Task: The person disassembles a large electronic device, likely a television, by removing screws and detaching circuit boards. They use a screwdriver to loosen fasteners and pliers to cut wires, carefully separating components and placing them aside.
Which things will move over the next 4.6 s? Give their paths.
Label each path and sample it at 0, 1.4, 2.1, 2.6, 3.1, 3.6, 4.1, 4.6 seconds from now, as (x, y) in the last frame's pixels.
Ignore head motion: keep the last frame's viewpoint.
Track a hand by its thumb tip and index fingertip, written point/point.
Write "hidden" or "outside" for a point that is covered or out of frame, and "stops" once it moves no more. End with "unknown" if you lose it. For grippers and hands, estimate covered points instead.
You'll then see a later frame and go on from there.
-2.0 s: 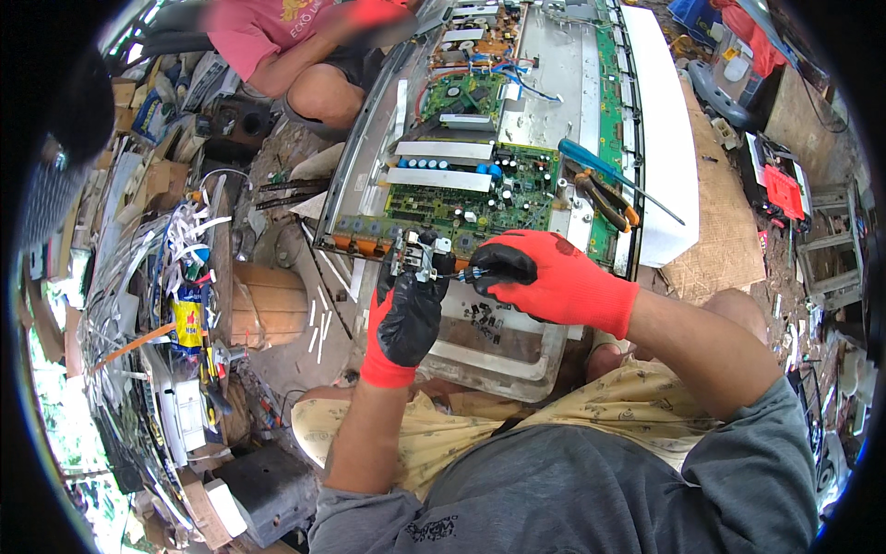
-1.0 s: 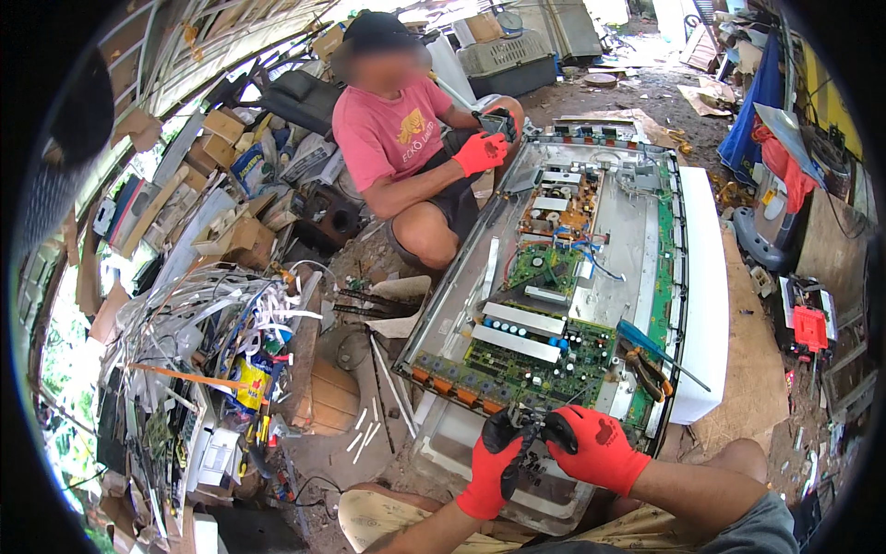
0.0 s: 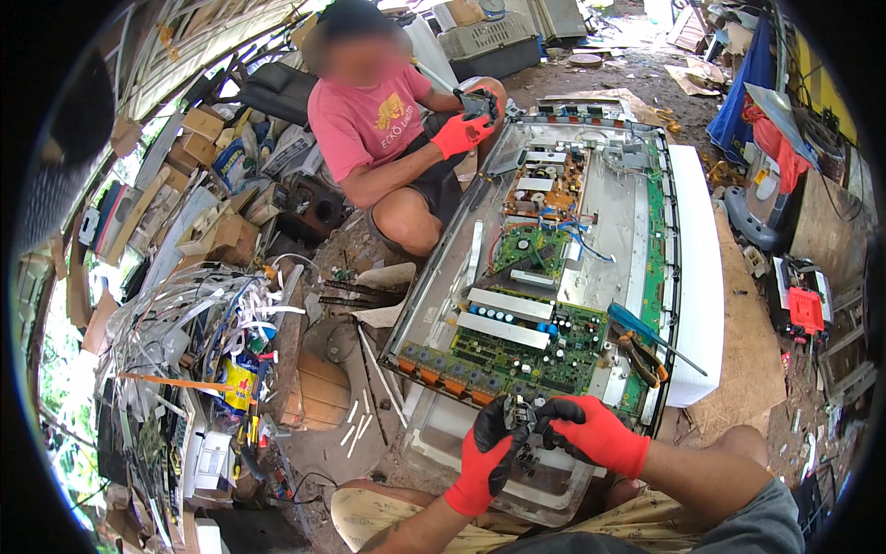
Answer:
small metal switch bracket with circuit board and grey wire: (521, 414) (503, 406) (507, 414) (509, 414) (496, 408) (499, 414) (511, 407) (504, 406)
left hand: (519, 434)/(508, 398) (492, 428)/(483, 393) (506, 436)/(494, 389) (512, 442)/(495, 385) (506, 432)/(482, 383) (509, 436)/(487, 386) (522, 433)/(498, 392) (513, 437)/(492, 395)
right hand: (549, 425)/(540, 422) (543, 442)/(536, 406) (545, 448)/(533, 414) (546, 443)/(534, 411) (544, 446)/(527, 413) (546, 444)/(530, 414) (543, 452)/(528, 417) (540, 456)/(527, 419)

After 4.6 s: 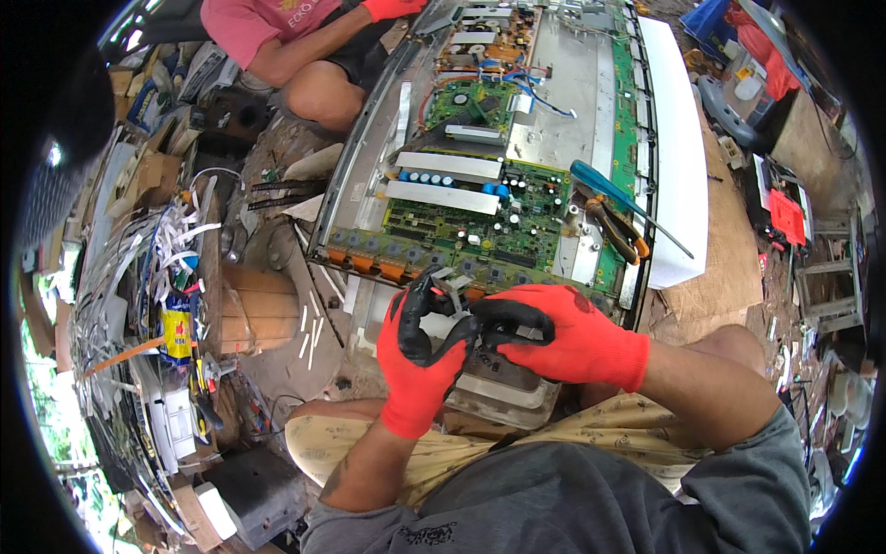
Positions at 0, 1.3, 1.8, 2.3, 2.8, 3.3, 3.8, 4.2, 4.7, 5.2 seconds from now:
small metal switch bracket with circuit board and grey wire: (448, 292) (407, 270) (394, 268) (355, 264) (296, 278) (295, 326) (317, 316) (333, 298) (406, 280) (491, 318)
left hand: (467, 331)/(432, 279) (379, 297)/(396, 257) (365, 296)/(378, 258) (324, 295)/(344, 254) (272, 312)/(289, 261) (279, 356)/(303, 288) (293, 348)/(322, 274) (298, 337)/(325, 278) (418, 316)/(381, 264) (471, 354)/(472, 293)
right hand: (502, 356)/(480, 307) (511, 336)/(486, 282) (525, 314)/(501, 291) (537, 259)/(518, 259) (608, 197)/(586, 168) (550, 307)/(552, 295) (542, 287)/(540, 271) (535, 346)/(532, 321) (578, 260)/(555, 232) (520, 348)/(491, 275)

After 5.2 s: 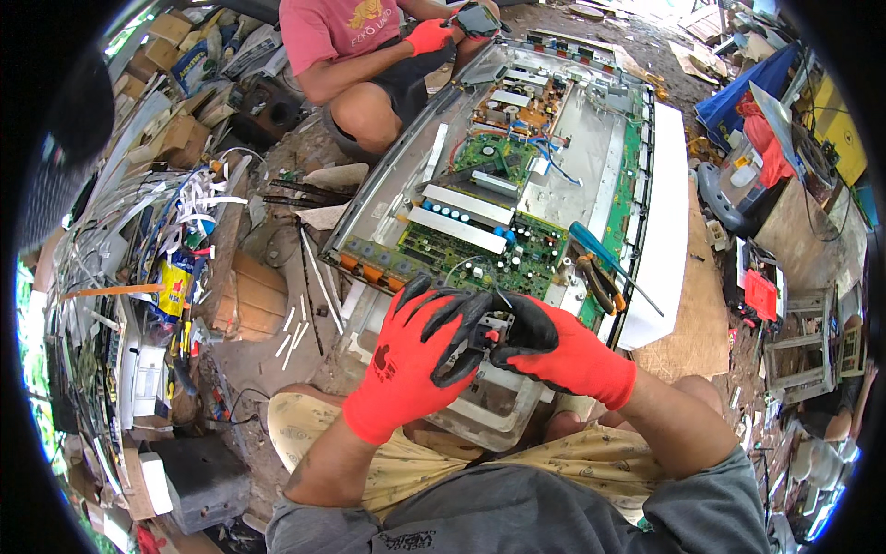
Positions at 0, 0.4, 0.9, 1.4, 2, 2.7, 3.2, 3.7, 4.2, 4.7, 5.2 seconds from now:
small metal switch bracket with circuit board and grey wire: (490, 330) (505, 322) (493, 331) (488, 333) (490, 330) (489, 327) (484, 336) (495, 323) (496, 322) (491, 327) (517, 316)
left hand: (466, 359)/(483, 301) (467, 358)/(450, 279) (462, 362)/(463, 299) (456, 363)/(457, 297) (469, 364)/(463, 326) (461, 358)/(462, 326) (464, 361)/(462, 330) (467, 365)/(458, 314) (474, 364)/(441, 306) (487, 359)/(458, 291) (480, 348)/(477, 314)
right hand: (510, 359)/(495, 296) (528, 348)/(508, 298) (516, 354)/(491, 308) (516, 351)/(494, 310) (508, 370)/(499, 316) (510, 365)/(499, 309) (505, 373)/(493, 315) (525, 328)/(497, 300) (525, 325)/(501, 297) (533, 323)/(510, 295) (536, 306)/(512, 291)

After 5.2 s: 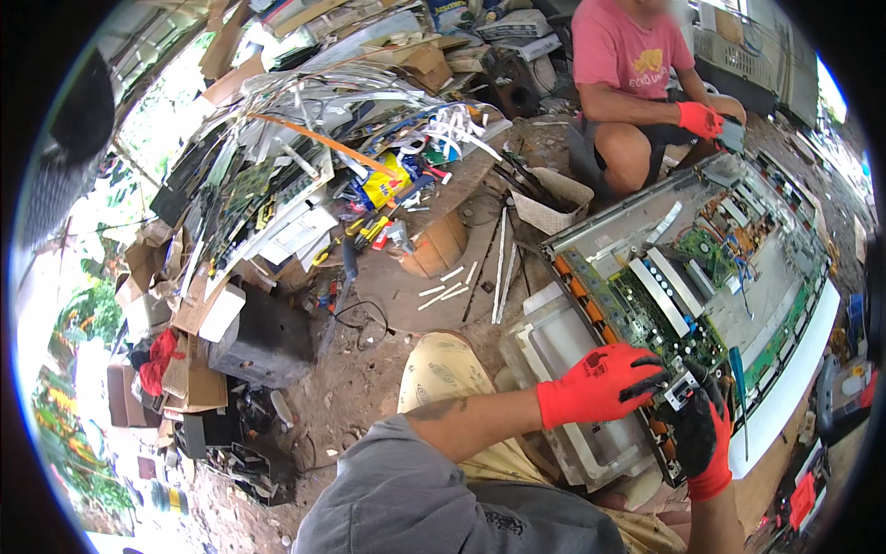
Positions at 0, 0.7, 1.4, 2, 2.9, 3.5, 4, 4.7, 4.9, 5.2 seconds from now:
small metal switch bracket with circuit board and grey wire: (681, 391) (671, 408) (294, 235) (300, 225) hidden hidden hidden hidden hidden hidden
long screwdriver with teal handle: (742, 399) (742, 399) (742, 399) (742, 399) (742, 399) (742, 399) (741, 388) (812, 419) (787, 472) (750, 487)
left hand: (643, 398)/(660, 371) (623, 419)/(656, 400) (300, 252)/(291, 235) (311, 229)/(302, 220) (611, 370)/(625, 344) (608, 397)/(603, 386) (613, 395)/(621, 379) (618, 398)/(631, 379) (623, 402)/(639, 384) (620, 408)/(638, 383)
right hand: (700, 390)/(686, 370) (696, 401)/(669, 382) (708, 387)/(696, 370) (770, 368)/(767, 351) (717, 425)/(718, 415) (765, 406)/(763, 398) (734, 388)/(746, 370) (818, 457)/(835, 417) (775, 524)/(791, 482) (731, 535)/(731, 509)

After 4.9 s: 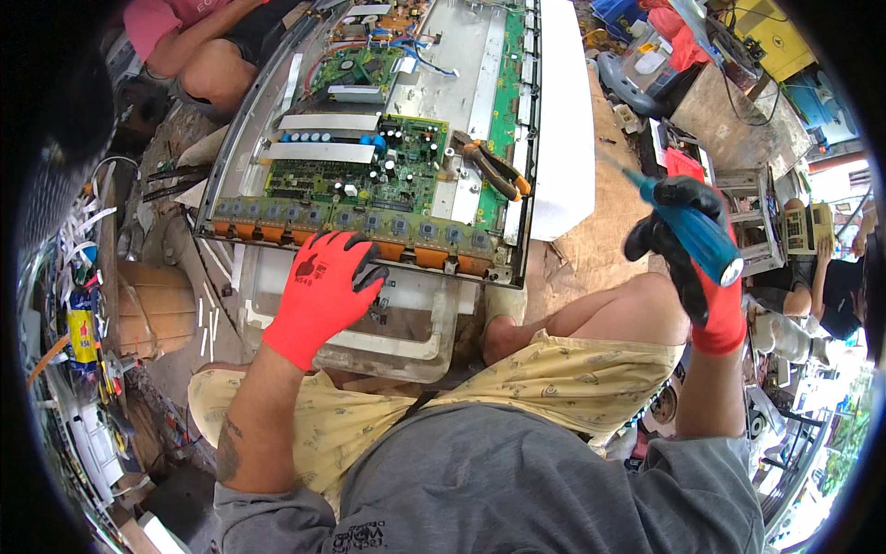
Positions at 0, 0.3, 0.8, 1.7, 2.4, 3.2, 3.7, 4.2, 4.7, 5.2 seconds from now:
long screwdriver with teal handle: (648, 190) (606, 234) (583, 278) (540, 274) (535, 280) (524, 273) (516, 286) (514, 280) (508, 282) (505, 275)
left hand: (375, 278)/(371, 247) (381, 285)/(372, 246) (383, 281)/(373, 226) (385, 279)/(377, 233) unknown
right hand: (697, 253)/(666, 186) (643, 292)/(611, 264) (627, 300)/(616, 278) (583, 291)/(572, 280) (573, 299)/(577, 294) (559, 286)/(556, 282) (551, 306)/(559, 302) (549, 297)/(556, 297) (539, 312)/(553, 303) (550, 292)/(549, 281)

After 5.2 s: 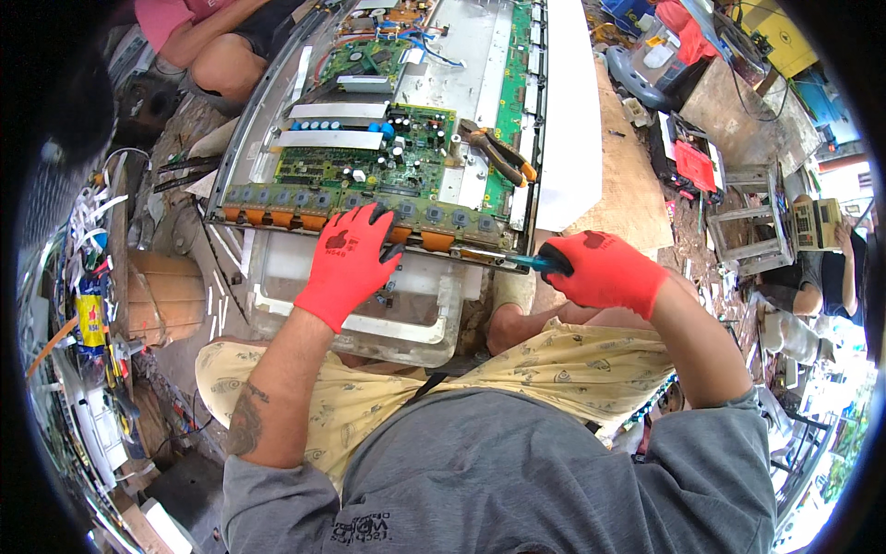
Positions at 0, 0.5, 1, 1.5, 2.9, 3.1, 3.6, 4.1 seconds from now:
long screwdriver with teal handle: (511, 259) (530, 263) (507, 251) (496, 253) (477, 255) (490, 258) (476, 249) (477, 258)
left hand: (394, 254)/(389, 215) (394, 256)/(388, 215) (394, 255)/(388, 215) (393, 254)/(388, 214) (393, 255)/(387, 215) (391, 255)/(386, 212) (384, 249)/(378, 208) (381, 250)/(372, 208)
right hand: (556, 277)/(555, 267) (570, 283)/(575, 273) (549, 269)/(545, 260) (532, 267)/(538, 262) (513, 283)/(526, 270) (537, 277)/(533, 261) (512, 265)/(517, 258) (521, 277)/(527, 263)

